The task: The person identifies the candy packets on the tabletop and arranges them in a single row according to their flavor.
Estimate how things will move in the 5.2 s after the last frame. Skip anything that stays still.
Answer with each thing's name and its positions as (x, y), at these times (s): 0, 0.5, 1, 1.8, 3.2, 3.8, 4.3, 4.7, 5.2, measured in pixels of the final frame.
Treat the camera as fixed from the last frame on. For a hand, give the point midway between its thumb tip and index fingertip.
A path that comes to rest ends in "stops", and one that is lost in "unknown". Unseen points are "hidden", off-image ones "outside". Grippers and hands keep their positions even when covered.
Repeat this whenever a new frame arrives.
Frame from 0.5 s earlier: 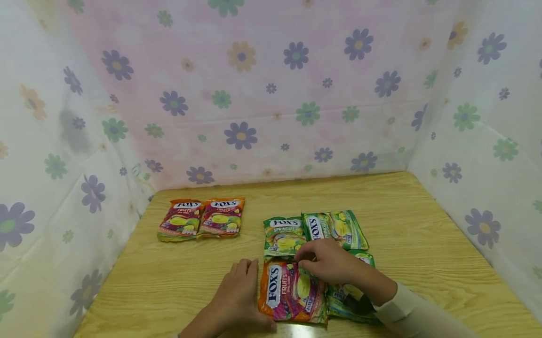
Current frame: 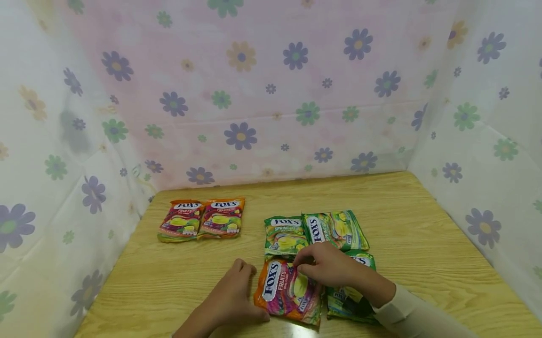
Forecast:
pink and orange Fox's Fruits candy packet: (290, 292) (284, 292) (274, 290) (263, 289) (251, 287) (248, 282) (248, 259) (243, 241) (238, 225)
left hand: (260, 293) (252, 288) (238, 282) (227, 278) (222, 267) (220, 270) (221, 246) (217, 228) (211, 214)
right hand: (289, 267) (286, 269) (282, 269) (277, 270) (267, 272) (264, 267) (264, 246) (258, 229) (252, 214)

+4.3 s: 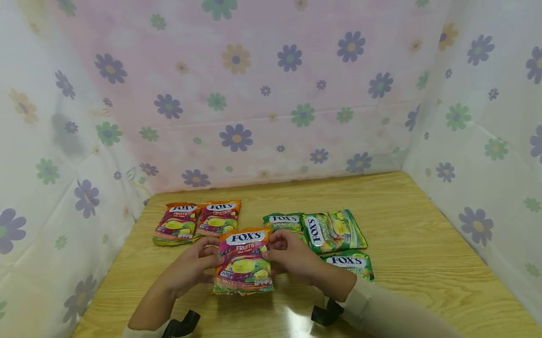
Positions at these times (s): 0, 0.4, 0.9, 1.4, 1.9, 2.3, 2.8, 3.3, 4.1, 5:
pink and orange Fox's Fruits candy packet: (244, 261) (240, 243) (234, 227) (238, 224) (247, 222) (255, 220) stops
left hand: (218, 248) (213, 231) (206, 216) (204, 207) (215, 205) (222, 203) (225, 200) stops
right hand: (260, 247) (254, 231) (249, 216) (252, 211) (261, 210) (267, 208) (268, 202) (268, 203) (265, 205) (266, 210)

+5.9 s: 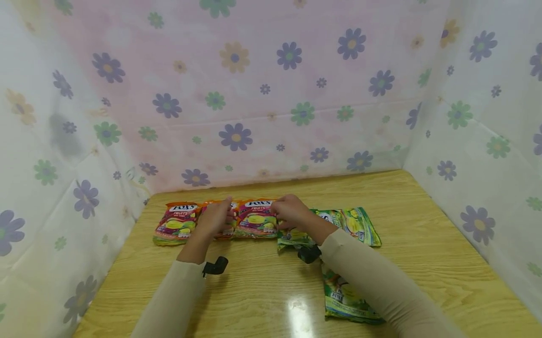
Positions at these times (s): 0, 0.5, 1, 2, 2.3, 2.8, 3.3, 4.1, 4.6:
left hand: (227, 202) (230, 202) (234, 203) (251, 213) (259, 216) (269, 227) (270, 229) (273, 231) (274, 231)
right hand: (267, 211) (266, 208) (270, 205) (306, 200) (311, 205) (311, 214) (311, 215) (309, 220) (310, 221)

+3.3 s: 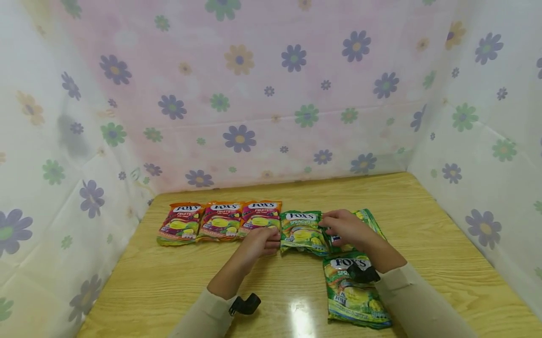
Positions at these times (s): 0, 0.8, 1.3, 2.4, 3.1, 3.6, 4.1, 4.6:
green Fox's Spring Tea candy packet: (303, 232) (304, 232) (304, 233) (305, 233) (305, 232) (303, 223) (303, 216) (302, 216)
left hand: (273, 230) (276, 232) (277, 233) (277, 233) (279, 233) (276, 224) (276, 215) (276, 214)
right hand: (314, 217) (312, 222) (313, 223) (310, 223) (311, 224) (313, 213) (312, 207) (310, 206)

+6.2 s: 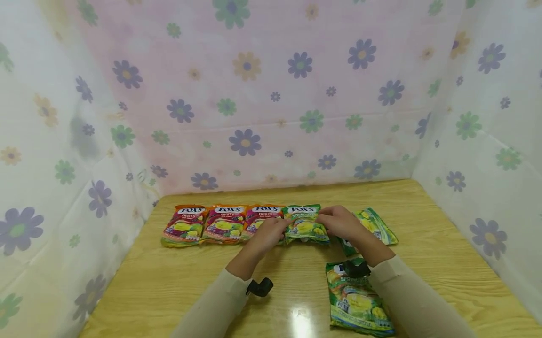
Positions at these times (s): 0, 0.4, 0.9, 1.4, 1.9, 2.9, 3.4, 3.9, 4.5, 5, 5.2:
left hand: (286, 224) (284, 226) (286, 224) (291, 225) (291, 225) (296, 225) (304, 232) (322, 241) (335, 242) (349, 244) (350, 240)
right hand: (310, 215) (308, 216) (307, 217) (306, 218) (306, 219) (307, 216) (314, 213) (327, 209) (338, 206) stops

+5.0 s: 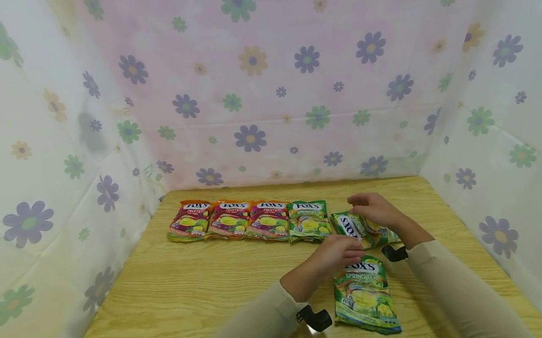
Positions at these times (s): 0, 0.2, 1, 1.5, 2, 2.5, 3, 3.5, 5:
green Fox's Spring Tea candy packet: (365, 229) (365, 229) (366, 228) (369, 228) (373, 227) (375, 226) (374, 220) (370, 213) (355, 204)
left hand: (354, 241) (356, 238) (363, 245) (354, 241) (352, 239) (352, 236) (351, 228) (343, 220) (320, 207)
right hand: (342, 204) (343, 204) (358, 192) (367, 195) (366, 203) (368, 202) (372, 195) (375, 190) (368, 198)

